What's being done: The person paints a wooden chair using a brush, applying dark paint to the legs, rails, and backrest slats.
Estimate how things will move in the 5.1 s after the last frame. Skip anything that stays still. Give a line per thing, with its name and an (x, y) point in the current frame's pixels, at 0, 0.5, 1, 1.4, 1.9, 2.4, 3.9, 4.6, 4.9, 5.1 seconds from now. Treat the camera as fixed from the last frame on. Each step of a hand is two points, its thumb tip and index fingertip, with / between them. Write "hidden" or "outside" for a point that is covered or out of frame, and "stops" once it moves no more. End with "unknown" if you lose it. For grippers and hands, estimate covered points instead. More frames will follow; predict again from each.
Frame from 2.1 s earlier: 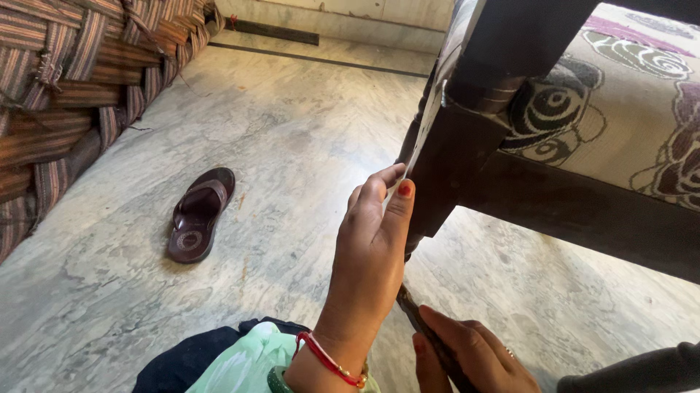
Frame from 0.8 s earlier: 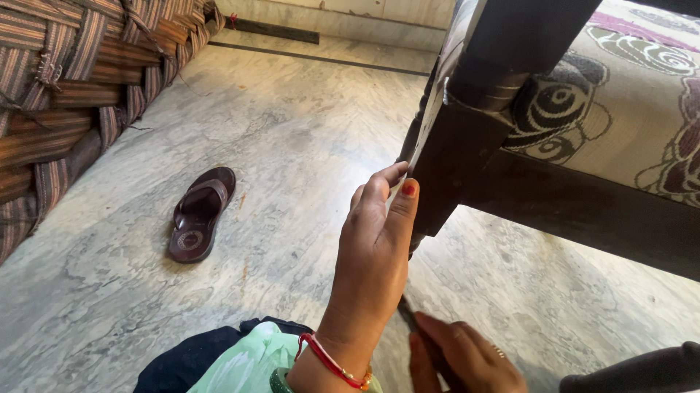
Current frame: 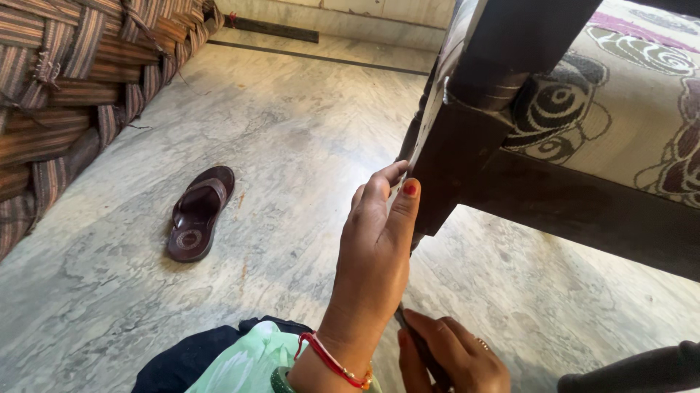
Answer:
dark-handled paintbrush: (415, 335) (419, 326) (416, 307) (407, 332) (421, 314) (433, 302) (419, 327) (454, 307) (452, 316) (448, 309)
left hand: (410, 182)/(407, 168) (409, 183)/(403, 166) (408, 179)/(402, 162) (407, 181)/(403, 164) (410, 178)/(404, 161) (413, 182)/(407, 163) (415, 180)/(405, 161) (423, 172)/(400, 152) (427, 172)/(401, 157) (420, 172)/(405, 158)
right hand: (406, 328)/(410, 314) (416, 328)/(419, 306) (418, 329)/(417, 304) (397, 333)/(395, 311) (421, 323)/(424, 303) (431, 318)/(440, 287) (414, 330)/(416, 298) (460, 322)/(465, 294) (463, 333)/(463, 300) (457, 338)/(453, 301)

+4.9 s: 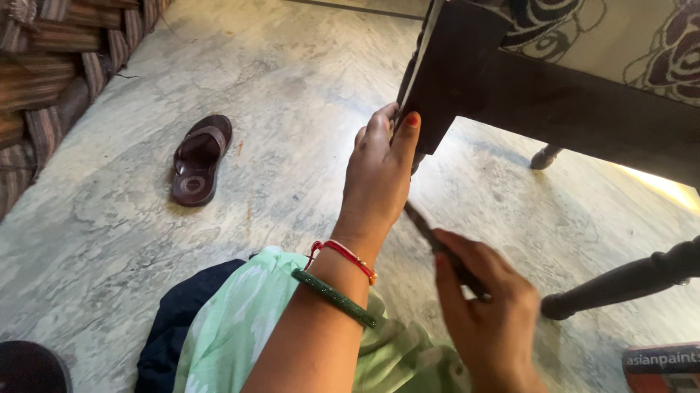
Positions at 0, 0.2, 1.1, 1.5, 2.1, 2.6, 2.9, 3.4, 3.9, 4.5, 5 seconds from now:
dark-handled paintbrush: (434, 241) (431, 235) (460, 228) (489, 241) (490, 254) (498, 281) (472, 263) (420, 271) (407, 268) (399, 273) (418, 264)
left hand: (418, 110)/(397, 102) (412, 109)/(400, 103) (395, 110)/(386, 106) (394, 125)/(391, 141) (411, 106)/(397, 152) (400, 156)/(378, 194) (385, 158)/(375, 161) (380, 146)/(379, 147) (374, 179)/(366, 181) (372, 181)/(366, 183) (368, 185)/(363, 186)
right hand: (443, 255)/(445, 228) (437, 260)/(436, 229) (471, 245)/(471, 220) (516, 254)/(496, 230) (530, 245)/(499, 234) (556, 275)/(508, 271) (532, 294)/(503, 281) (442, 304)/(439, 279) (424, 296)/(420, 274) (411, 293)/(409, 273) (430, 285)/(433, 292)

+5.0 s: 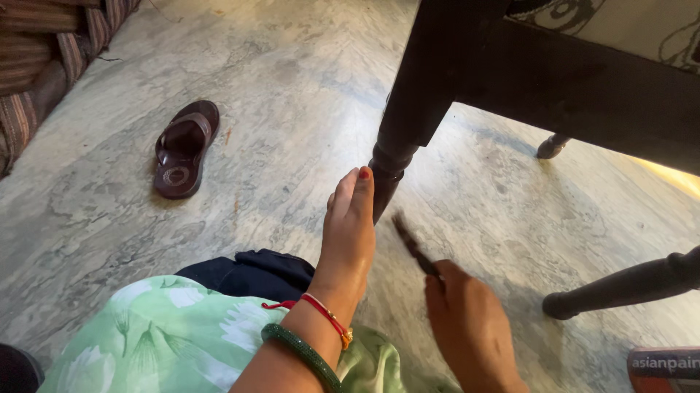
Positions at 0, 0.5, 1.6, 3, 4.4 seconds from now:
dark-handled paintbrush: (419, 255) (386, 260) (414, 256) outside (685, 198)
right hand: (432, 278)/(435, 285) (395, 283)/(397, 270) (429, 285)/(433, 289) outside (681, 251)/(673, 230)

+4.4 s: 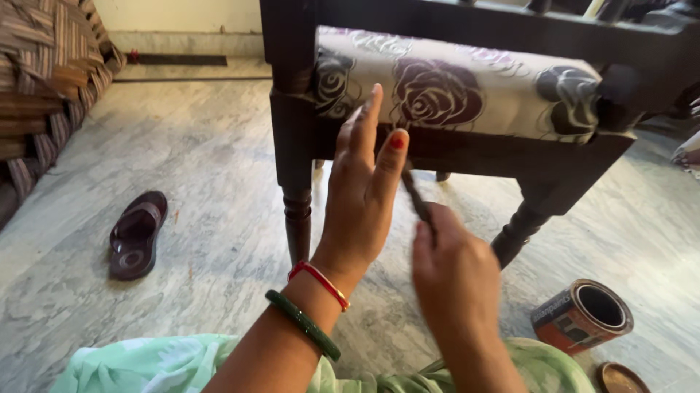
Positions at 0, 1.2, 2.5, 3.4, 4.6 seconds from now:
dark-handled paintbrush: (417, 201) (370, 200) (344, 236) (333, 267) (322, 261)
left hand: (399, 141)/(373, 90) (272, 194)/(263, 143) (274, 200)/(273, 186) (282, 205)/(289, 202) (285, 214)/(287, 211)
right hand: (418, 226)/(423, 217) (378, 237)/(382, 219) (359, 269)/(362, 247) (344, 289)/(349, 271) (331, 278)/(337, 271)

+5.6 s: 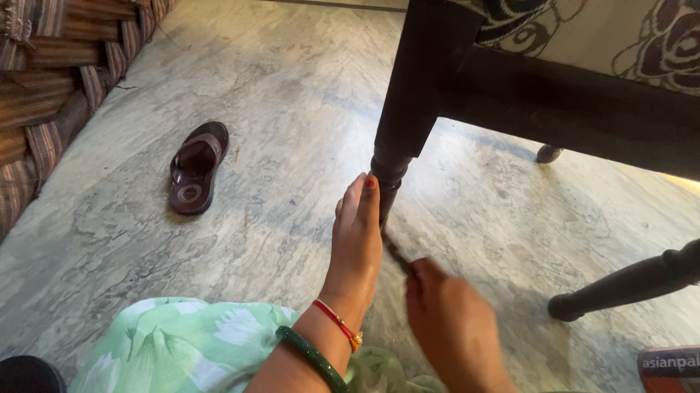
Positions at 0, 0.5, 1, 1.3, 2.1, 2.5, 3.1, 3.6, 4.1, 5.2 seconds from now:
dark-handled paintbrush: (400, 260) (424, 253) (386, 267) (408, 260) (404, 250) (381, 269) (390, 269) (382, 275) (379, 270) (393, 268)
left hand: (367, 177)/(367, 171) (364, 178)/(368, 178) (362, 182)/(371, 182) (361, 180)/(365, 178) (357, 185)/(360, 188) stops
right hand: (417, 277)/(421, 270) (434, 271)/(440, 277) (393, 279)/(400, 282) (419, 273)/(424, 280) (420, 263)/(423, 267) (385, 276)/(390, 277) (402, 276)/(403, 272) (388, 285)/(386, 276) (377, 280)/(384, 280) (405, 281)/(406, 282)

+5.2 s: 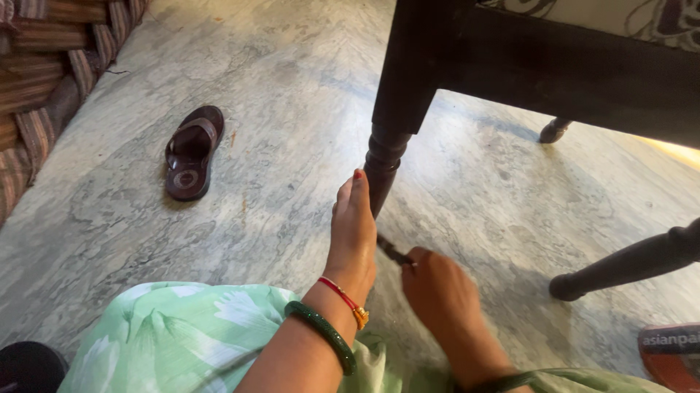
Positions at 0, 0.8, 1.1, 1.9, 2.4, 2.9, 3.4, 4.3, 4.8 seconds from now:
dark-handled paintbrush: (395, 254) (401, 239) (402, 237) (387, 254) (380, 263) (397, 241) (387, 256) (398, 247) (379, 260)
right hand: (407, 268)/(408, 268) (412, 255)/(413, 256) (411, 254)/(411, 253) (397, 261)/(399, 261) (383, 271)/(388, 276) (412, 252)/(416, 257) (397, 266)/(401, 270) (408, 258)/(408, 256) (392, 269)/(392, 271)

